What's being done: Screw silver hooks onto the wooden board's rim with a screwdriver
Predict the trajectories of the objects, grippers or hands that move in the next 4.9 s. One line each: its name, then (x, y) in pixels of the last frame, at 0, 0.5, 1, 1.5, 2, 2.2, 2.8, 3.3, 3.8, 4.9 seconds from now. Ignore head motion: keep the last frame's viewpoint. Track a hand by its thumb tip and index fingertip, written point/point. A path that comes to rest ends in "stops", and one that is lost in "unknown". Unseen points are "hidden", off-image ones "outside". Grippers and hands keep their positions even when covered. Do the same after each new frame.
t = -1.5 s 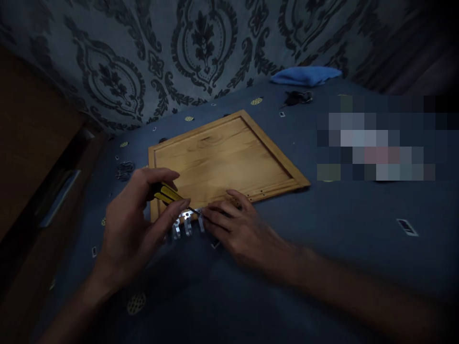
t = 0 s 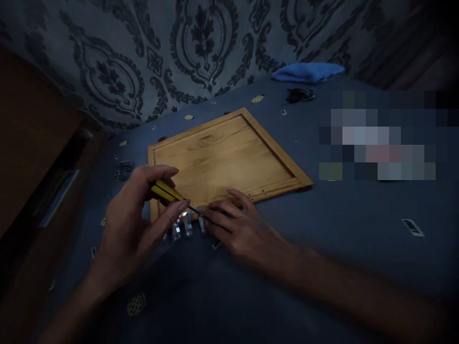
left hand: (181, 199)/(180, 172) (180, 198)/(178, 169) (179, 202)/(183, 172) (177, 199)/(179, 171) (177, 199)/(182, 171) (184, 203)/(184, 178) (185, 202)/(179, 179) (186, 202)/(182, 183) (178, 202)/(181, 179) (182, 199)/(184, 176)

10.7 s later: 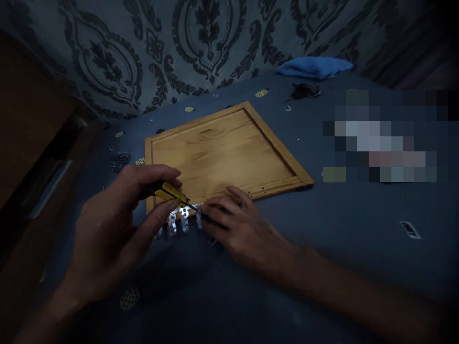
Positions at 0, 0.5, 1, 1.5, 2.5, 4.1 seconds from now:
yellow and black screwdriver: (169, 192) (169, 195) (170, 193) (170, 192) (157, 193) hidden

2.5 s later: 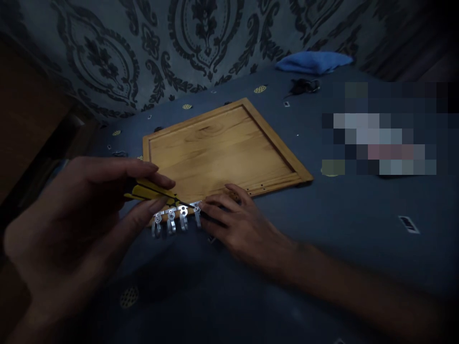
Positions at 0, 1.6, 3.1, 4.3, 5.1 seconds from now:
yellow and black screwdriver: (153, 191) hidden hidden (153, 193) (167, 194)

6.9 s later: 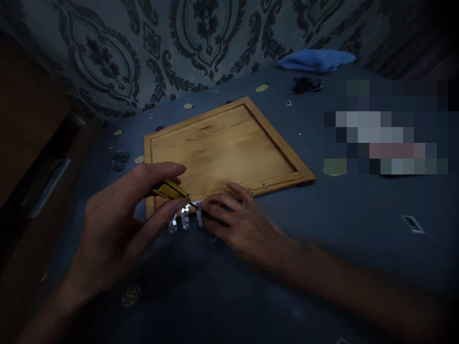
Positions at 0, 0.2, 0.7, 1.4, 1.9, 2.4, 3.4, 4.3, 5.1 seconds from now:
yellow and black screwdriver: (170, 190) (173, 193) (176, 194) (176, 194) (210, 200) hidden hidden hidden (194, 188)
left hand: (182, 198)/(186, 173) (186, 200)/(192, 175) (187, 202)/(194, 174) (170, 171)/(189, 180) (210, 173)/(225, 201) (190, 145)/(207, 169) (189, 144)/(216, 174) (198, 154)/(210, 171) (189, 122)/(202, 158)

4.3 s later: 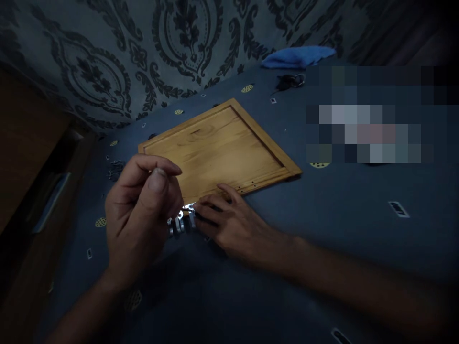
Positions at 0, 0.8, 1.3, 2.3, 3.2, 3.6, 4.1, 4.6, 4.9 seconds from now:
yellow and black screwdriver: hidden (167, 193) (164, 195) (155, 203) (153, 199) (157, 187) (149, 196) stops
left hand: (165, 163)/(181, 177) (152, 137)/(176, 165) (158, 160)/(192, 188) (164, 172)/(190, 210) (137, 145)/(183, 185) (186, 181)/(183, 182) (169, 178)/(177, 193) stops

